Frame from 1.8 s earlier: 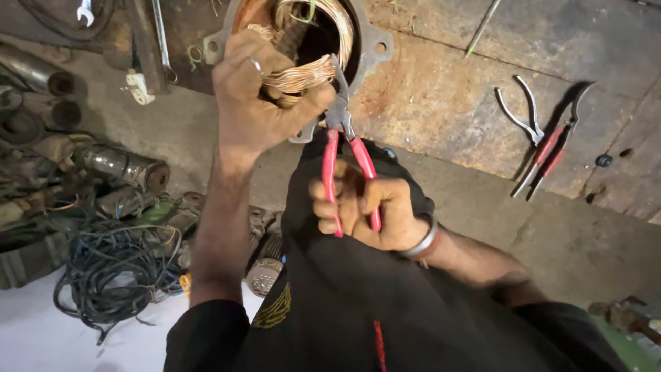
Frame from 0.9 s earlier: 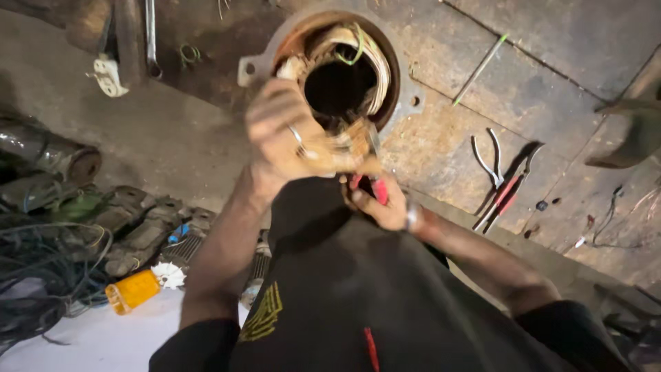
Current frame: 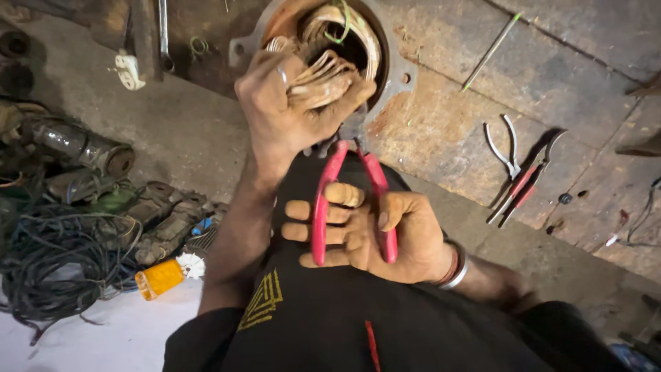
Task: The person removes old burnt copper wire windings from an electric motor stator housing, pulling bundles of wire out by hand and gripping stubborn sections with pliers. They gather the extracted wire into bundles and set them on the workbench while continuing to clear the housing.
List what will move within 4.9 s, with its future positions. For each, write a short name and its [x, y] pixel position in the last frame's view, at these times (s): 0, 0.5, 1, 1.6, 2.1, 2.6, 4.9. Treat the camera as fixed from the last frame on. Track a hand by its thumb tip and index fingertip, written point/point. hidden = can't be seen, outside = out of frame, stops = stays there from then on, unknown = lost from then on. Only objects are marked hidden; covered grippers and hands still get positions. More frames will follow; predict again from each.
red-handled combination pliers: [351, 139] [356, 147] [347, 132] [345, 141] [388, 119] [450, 150] [424, 180]
bundle of copper wire: [320, 81] [302, 102] [283, 44] [268, 96] [307, 16] [370, 36] [343, 87]
round metal stator housing: [324, 62] [324, 62] [324, 62] [324, 62] [324, 62] [324, 62] [383, 92]
left hand: [367, 88]/[319, 76] [341, 111]/[290, 100] [312, 49]/[307, 46] [250, 96]/[225, 63] [291, 20]/outside outside [386, 135]/[401, 81]
right hand: [387, 218]/[326, 197] [366, 218]/[370, 217] [390, 233]/[320, 189] [349, 183]/[338, 194] [442, 202]/[389, 201] [433, 228]/[398, 187] [445, 232]/[439, 197]

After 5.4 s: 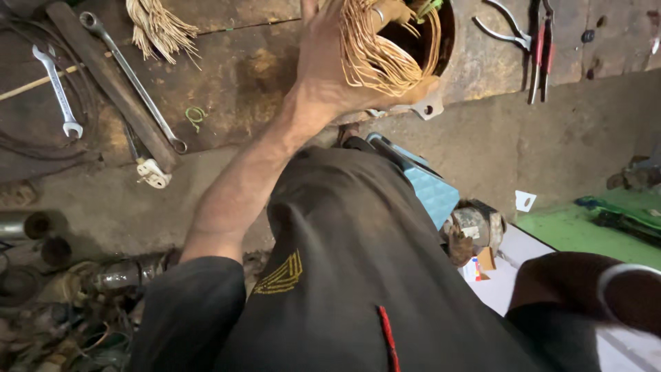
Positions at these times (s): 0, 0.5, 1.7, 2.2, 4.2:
red-handled combination pliers: hidden hidden outside [535, 120] [523, 92]
bundle of copper wire: [377, 57] [377, 60] [347, 62] [350, 70] outside
round metal stator housing: [387, 39] [386, 35] [375, 38] [375, 46] [367, 59]
left hand: [426, 86]/[402, 14] [406, 90]/[389, 10] [401, 81]/[381, 1] [402, 86]/[382, 6] [249, 222]/[194, 153]

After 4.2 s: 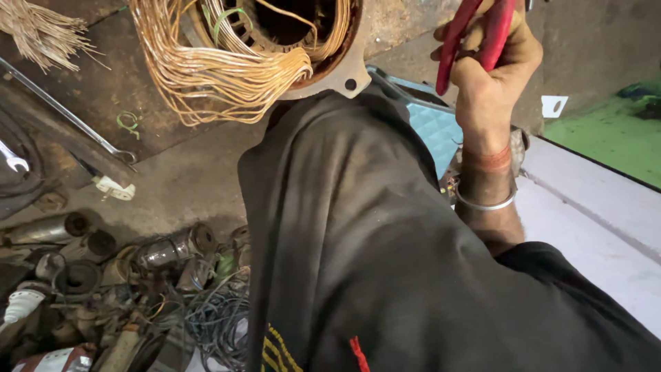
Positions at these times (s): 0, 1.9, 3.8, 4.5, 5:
red-handled combination pliers: [483, 21] [381, 73] [406, 54] [433, 87] [389, 37]
bundle of copper wire: [212, 83] [212, 83] [212, 83] outside outside
round metal stator housing: [274, 21] hidden hidden [289, 20] outside
right hand: [464, 57]/[473, 37] [459, 139]/[461, 128] [482, 127]/[462, 115] [475, 115]/[467, 114] [454, 97]/[403, 68]

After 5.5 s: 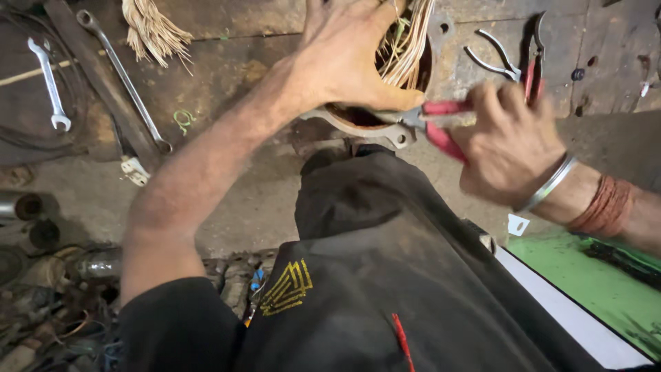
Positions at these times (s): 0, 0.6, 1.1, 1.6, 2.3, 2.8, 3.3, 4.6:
red-handled combination pliers: [421, 119] [408, 135] [394, 133] [424, 131] [436, 116] [430, 140] [396, 130] [445, 3]
bundle of copper wire: [411, 46] outside outside outside [464, 16] [449, 51] [416, 62] outside
round metal stator housing: [377, 67] [367, 76] [367, 73] [367, 68] stops
left hand: [408, 96]/[403, 2] [396, 96]/[396, 46] [392, 89]/[386, 47] [448, 101]/[405, 55] [454, 94]/[420, 45] [433, 103]/[438, 51] [416, 86]/[417, 68] outside
right hand: [476, 155]/[466, 138] [481, 170]/[468, 154] [468, 161]/[463, 153] [436, 150]/[426, 141] [480, 143]/[467, 106] [465, 170]/[481, 140] [438, 171]/[436, 149] [476, 63]/outside

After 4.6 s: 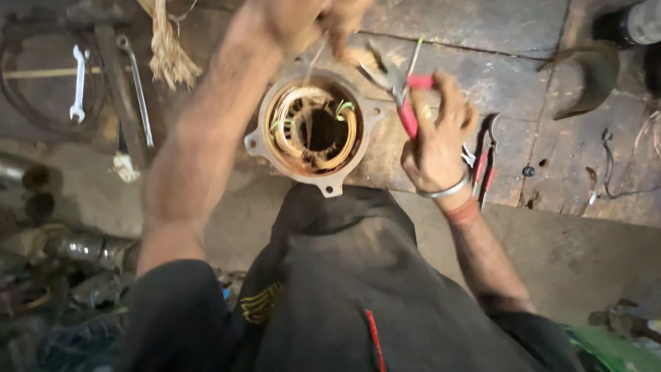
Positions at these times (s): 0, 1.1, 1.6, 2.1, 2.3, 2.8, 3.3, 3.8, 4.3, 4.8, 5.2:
red-handled combination pliers: [403, 91] [400, 160] stops
bundle of copper wire: [341, 36] [504, 210] [488, 231] [490, 224] [502, 212] [566, 263] [545, 265] [558, 255] [522, 220] [518, 207] [541, 193]
left hand: outside/[336, 4] [446, 209]/[385, 180] [526, 217]/[456, 194] [487, 293]/[416, 234] [476, 283]/[416, 220] [501, 286]/[473, 233] [488, 219]/[488, 222] [531, 236]/[505, 195] [482, 167]/[435, 144] [454, 145]/[412, 126] [482, 206]/[461, 164]
right hand: [417, 143]/[414, 88] [547, 198]/[589, 206] unknown

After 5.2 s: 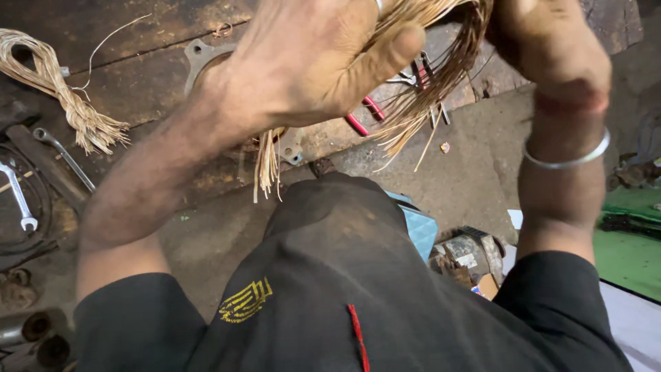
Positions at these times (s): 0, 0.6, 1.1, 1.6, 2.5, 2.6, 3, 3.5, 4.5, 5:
bundle of copper wire: [454, 21] [391, 33] [405, 71] [448, 97] [293, 160] [298, 162] [380, 104] [376, 118] [433, 98] outside
left hand: [403, 49]/[371, 34] [401, 81]/[340, 72] [373, 109]/[334, 63] [301, 175]/[248, 128] [288, 176]/[262, 174] [307, 171]/[268, 176] [372, 202]/[371, 197] [345, 116]/[353, 127] [391, 79]/[389, 90] [344, 101]/[334, 99]
right hand: outside/[491, 24] [418, 35]/[424, 33] [426, 80]/[404, 95] [464, 90]/[462, 62] [356, 153]/[342, 172] [353, 127]/[333, 164] [445, 75]/[338, 85] [460, 105]/[455, 132] [475, 49]/[493, 68] outside

